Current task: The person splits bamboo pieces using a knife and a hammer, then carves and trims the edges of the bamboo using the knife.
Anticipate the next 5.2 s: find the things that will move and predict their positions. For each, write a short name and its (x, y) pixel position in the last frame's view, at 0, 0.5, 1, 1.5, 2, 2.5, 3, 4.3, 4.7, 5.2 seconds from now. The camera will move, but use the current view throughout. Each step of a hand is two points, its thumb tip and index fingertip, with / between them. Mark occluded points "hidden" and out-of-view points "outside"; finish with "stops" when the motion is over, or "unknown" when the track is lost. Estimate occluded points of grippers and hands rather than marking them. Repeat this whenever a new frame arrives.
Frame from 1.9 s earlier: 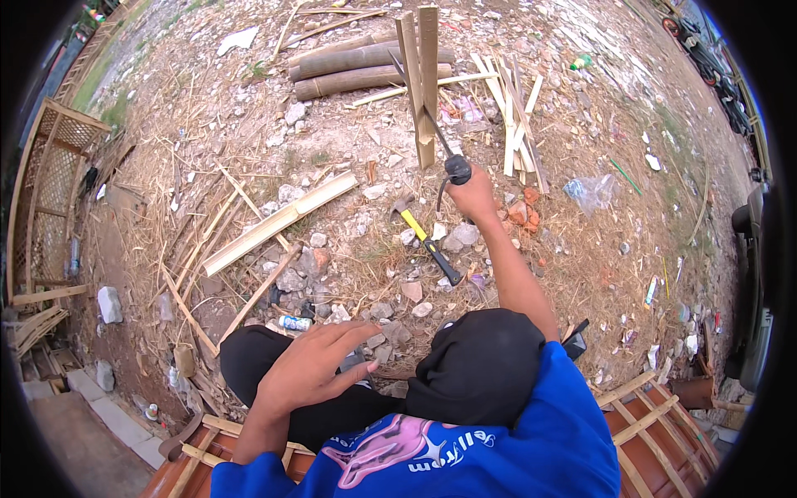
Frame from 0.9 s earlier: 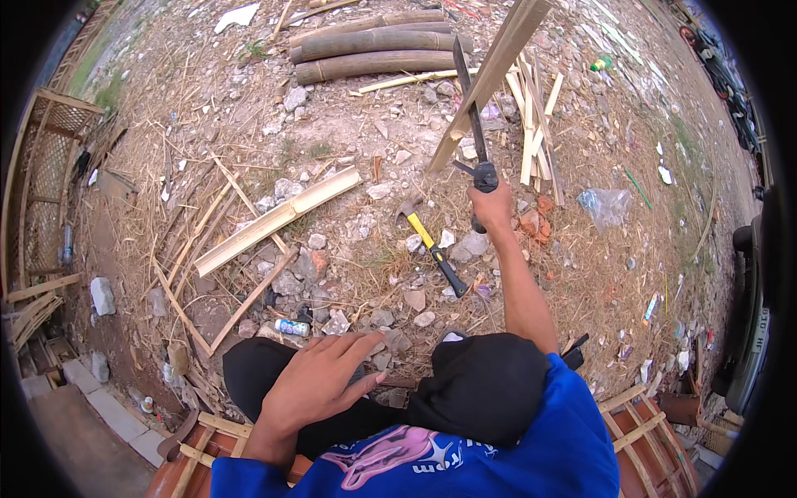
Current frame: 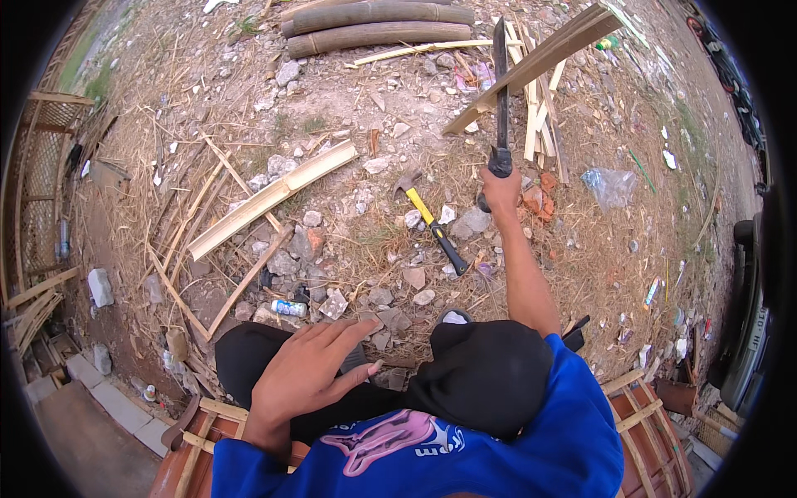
machete with black taped handle: (502, 122) (581, 46) (480, 123) (535, 82) (490, 142) (474, 225) (482, 225) stops
narrow bamboo strip: (529, 65) (486, 20) (487, 64) (543, 23) (330, 123) (330, 123) (330, 123) (528, 91) (530, 101) (530, 101)
narrow pale bamboo strip: (538, 68) (504, 15) (496, 61) (558, 21) (491, 89) (491, 89) (491, 89) (491, 89) (491, 89) (478, 87)
left hand: (371, 374)/(369, 325) (375, 369)/(370, 323) (374, 380)/(368, 333) (371, 381)/(367, 331) (362, 385)/(355, 339) (371, 400)/(366, 353) (372, 447)/(366, 397) (328, 426)/(305, 389) (328, 423)/(306, 387) (335, 424)/(311, 386)
right hand: (481, 171)/(488, 168) (535, 98)/(545, 99) (474, 173)/(481, 168) (500, 146)/(509, 136) (490, 203)/(498, 192) (468, 274)/(477, 260) (480, 207)/(488, 189) (524, 177)/(533, 169) (489, 133)/(508, 114) (434, 114)/(460, 116)

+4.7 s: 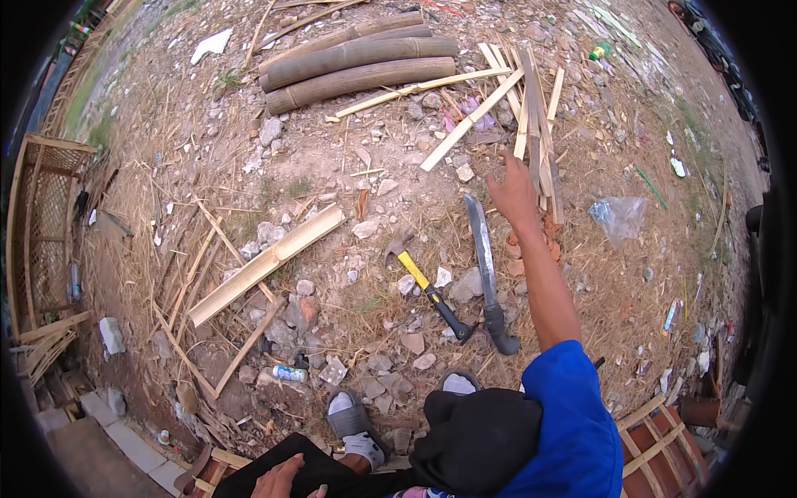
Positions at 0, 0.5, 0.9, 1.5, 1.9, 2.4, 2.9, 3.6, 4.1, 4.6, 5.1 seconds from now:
machete with black taped handle: (486, 274) (486, 274) (486, 274) (486, 274) (486, 274) (489, 272) (495, 271) (499, 278) (499, 281) (511, 230) (427, 199)
narrow pale bamboo strip: (473, 118) (472, 119) (485, 121) (578, 97) (548, 141) stops
wide curved bamboo piece: (267, 263) (267, 263) (267, 263) (267, 263) (267, 263) (272, 254) (275, 244) (277, 238) (252, 229) (338, 143) (374, 150)
left hand: (319, 492)/(298, 460) (326, 493)/(301, 459) (326, 487)/(301, 455) (340, 495)/(318, 461) outside/(346, 464) (222, 323)/(207, 294) (198, 304)/(202, 318) (205, 274)/(217, 283) (166, 253)/(175, 245) (359, 149)/(342, 131) (417, 202)/(409, 173)
right hand: (487, 174)/(506, 149) (429, 155)/(456, 153) (457, 153)/(461, 152) (562, 163)/(564, 157) (506, 254)/(515, 231) (491, 340)/(509, 313) (498, 331)/(517, 301) (501, 343)/(519, 317) (498, 347)/(514, 323) (490, 345)/(504, 319) (419, 386)/(428, 336)

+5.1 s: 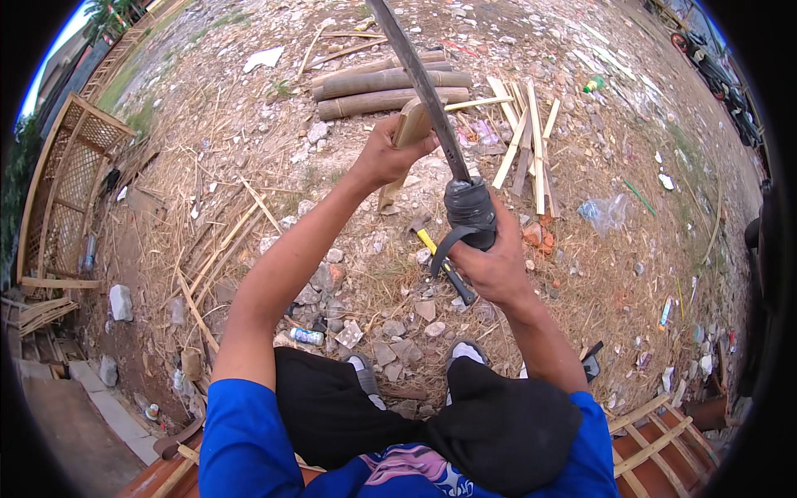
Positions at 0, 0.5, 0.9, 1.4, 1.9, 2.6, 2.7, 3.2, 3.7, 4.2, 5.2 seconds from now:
machete with black taped handle: (446, 137) (440, 142) (431, 151) (449, 142) (443, 140) (444, 132) (491, 117) (432, 148) (425, 154) (420, 165) (424, 151)
wide curved bamboo piece: (405, 143) (409, 147) (409, 146) (410, 144) (410, 146) (412, 146) (412, 144) (412, 150) (408, 158) (405, 165) (408, 166)
left hand: (439, 145)/(434, 132) (436, 161)/(431, 145) unknown
right hand: (442, 241)/(447, 206) (437, 247)/(443, 216) (429, 249)/(435, 216) (431, 244)/(440, 211) (430, 239)/(438, 206) (432, 233)/(440, 198) (438, 233)/(452, 192) (421, 238)/(425, 210) (422, 241)/(431, 219) (423, 249)/(430, 228) (424, 249)/(431, 232)

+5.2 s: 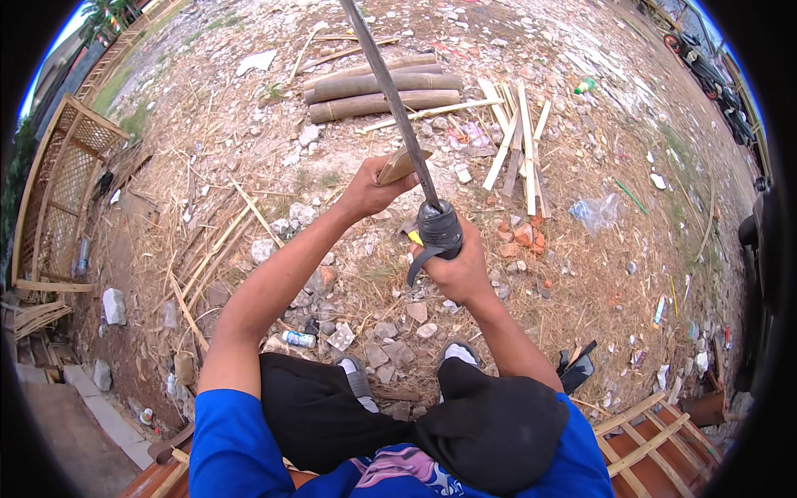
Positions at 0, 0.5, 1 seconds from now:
left hand: (423, 180)/(414, 172) (340, 120)/(350, 102) (473, 35)/(456, 16)

